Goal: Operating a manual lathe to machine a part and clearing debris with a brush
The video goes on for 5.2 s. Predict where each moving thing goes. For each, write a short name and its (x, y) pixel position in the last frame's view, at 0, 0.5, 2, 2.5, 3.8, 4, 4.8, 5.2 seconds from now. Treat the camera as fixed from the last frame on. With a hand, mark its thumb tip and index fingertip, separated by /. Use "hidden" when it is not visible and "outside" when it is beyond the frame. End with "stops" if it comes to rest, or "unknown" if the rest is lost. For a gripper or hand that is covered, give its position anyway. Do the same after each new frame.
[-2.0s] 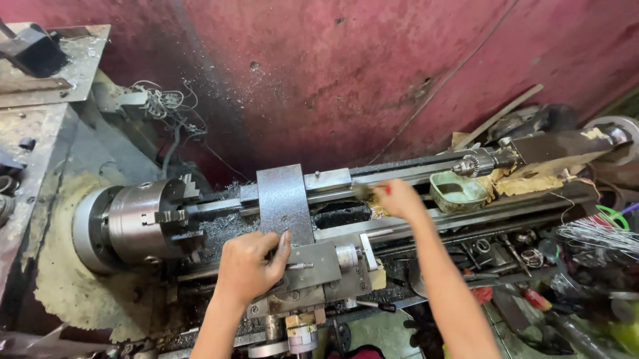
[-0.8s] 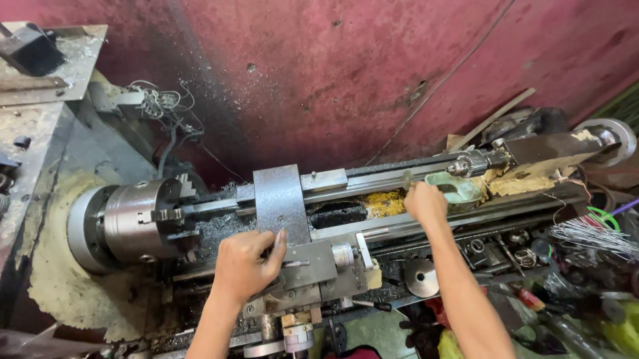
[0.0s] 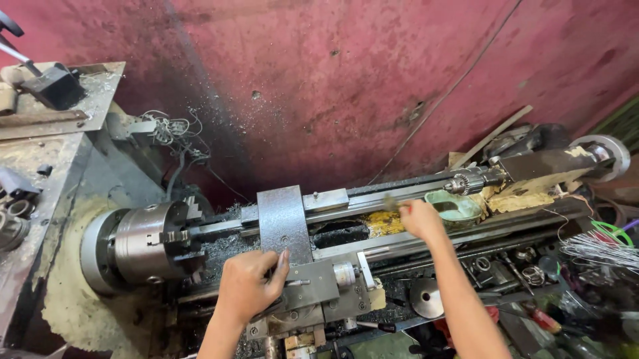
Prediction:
small red-handled brush: (395, 204) (348, 209) (342, 215) (357, 210) (341, 215) (315, 218) (376, 205) (317, 218)
right hand: (402, 209)/(402, 206) (351, 225)/(352, 236) (355, 225)/(348, 223) (366, 223)/(364, 228) (351, 226)/(357, 230) (318, 229)/(326, 232) (380, 218)/(384, 224) (322, 227)/(329, 237)

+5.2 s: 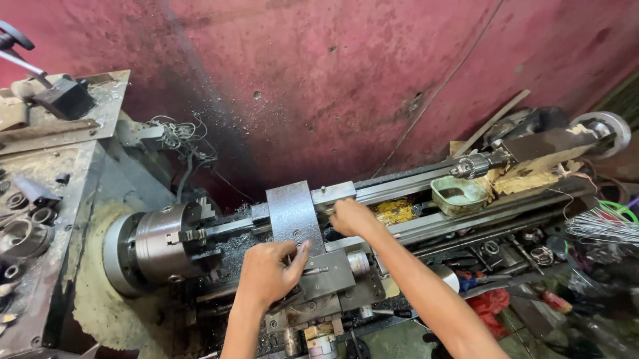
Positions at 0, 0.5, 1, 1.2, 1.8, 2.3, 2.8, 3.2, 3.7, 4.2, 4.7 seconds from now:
small red-handled brush: (329, 211) (397, 194) (359, 207) (331, 214) (410, 162) (378, 179) (417, 167) (369, 188) (421, 169) (365, 182) (420, 167)
left hand: (309, 246)/(283, 270) (318, 248)/(299, 263) (317, 248)/(301, 265) (316, 248)/(296, 267) (321, 253)/(294, 269) (320, 250)/(293, 267) stops
right hand: (335, 220)/(342, 229) (402, 203)/(407, 210) (366, 215)/(374, 221) (336, 221)/(339, 224) (414, 163)/(413, 170) (378, 178)/(386, 184) (419, 167)/(422, 169) (363, 186)/(367, 183) (423, 175)/(430, 171) (359, 180)/(363, 195) (419, 173)/(425, 169)

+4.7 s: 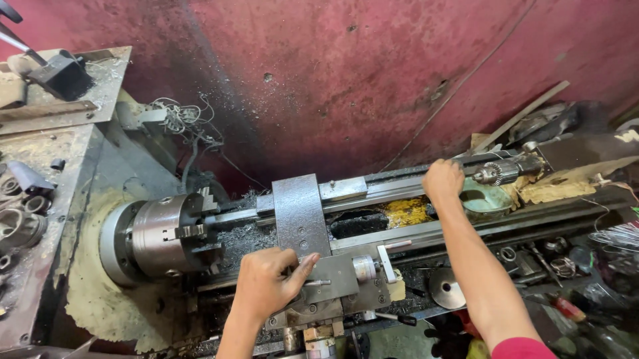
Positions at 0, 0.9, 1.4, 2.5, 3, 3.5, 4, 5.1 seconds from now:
small red-handled brush: (437, 166) (459, 165) (375, 187) (381, 179) (452, 167) (387, 180) (416, 177) (386, 184)
right hand: (435, 173)/(443, 168) (449, 178)/(458, 172) (367, 183)/(375, 202) (380, 172)/(385, 191) (442, 172)/(452, 178) (388, 173)/(388, 188) (410, 174)/(425, 191) (388, 176)/(391, 195)

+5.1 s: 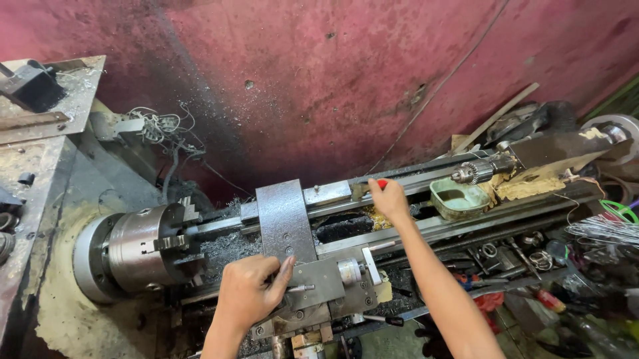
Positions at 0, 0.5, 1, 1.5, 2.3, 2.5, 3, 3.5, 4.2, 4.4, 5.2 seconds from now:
small red-handled brush: (368, 187) (411, 176) (392, 178) (399, 175) (422, 169) (370, 187) (403, 176) (370, 186) (362, 183) stops
right hand: (370, 180)/(374, 198) (409, 172)/(423, 187) (389, 171)/(388, 189) (397, 170)/(411, 187) (419, 167)/(434, 172) (363, 181)/(372, 203) (403, 178)/(413, 176) (366, 179)/(368, 199) (351, 175)/(358, 194) (357, 179)/(363, 187) (356, 178)/(362, 185)

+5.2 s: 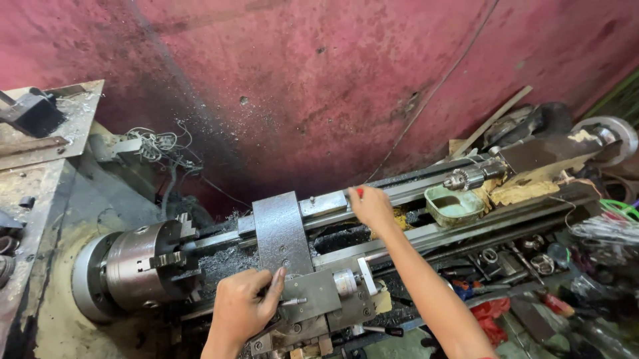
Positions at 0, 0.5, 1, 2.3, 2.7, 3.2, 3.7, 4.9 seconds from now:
small red-handled brush: (356, 193) (397, 180) (382, 183) (354, 200) (417, 177) (353, 205) (425, 173) (346, 204)
left hand: (283, 274)/(263, 301) (282, 276)/(263, 295) (277, 274)/(272, 280) (282, 275)/(258, 292) (286, 278)/(266, 287) (284, 278)/(266, 288) (282, 276)/(266, 291) (282, 273)/(263, 293)
right hand: (348, 189)/(355, 195) (394, 179)/(410, 187) (382, 176)/(389, 194) (341, 193)/(345, 205) (409, 177)/(415, 188) (341, 202)/(351, 202) (410, 176)/(427, 179) (334, 205)/(343, 204)

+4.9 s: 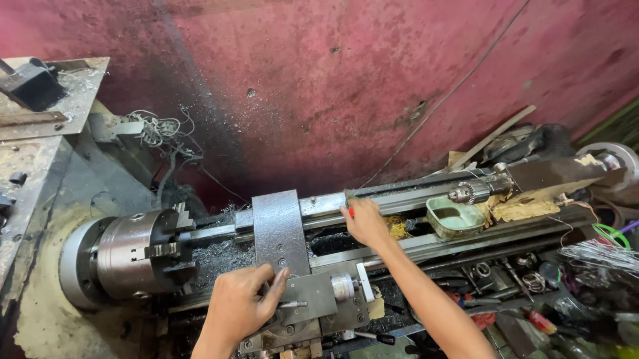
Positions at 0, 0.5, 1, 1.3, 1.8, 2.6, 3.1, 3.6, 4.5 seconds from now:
small red-handled brush: (350, 207) (434, 182) (368, 204) (432, 179) (348, 204) (374, 195) (409, 189) (346, 206) (343, 204)
right hand: (339, 208)/(347, 208) (423, 193)/(433, 189) (368, 200)/(370, 219) (421, 177)/(431, 181) (336, 200)/(348, 204) (364, 195)/(386, 205) (404, 184)/(413, 199) (333, 201)/(350, 219) (330, 200)/(349, 218)

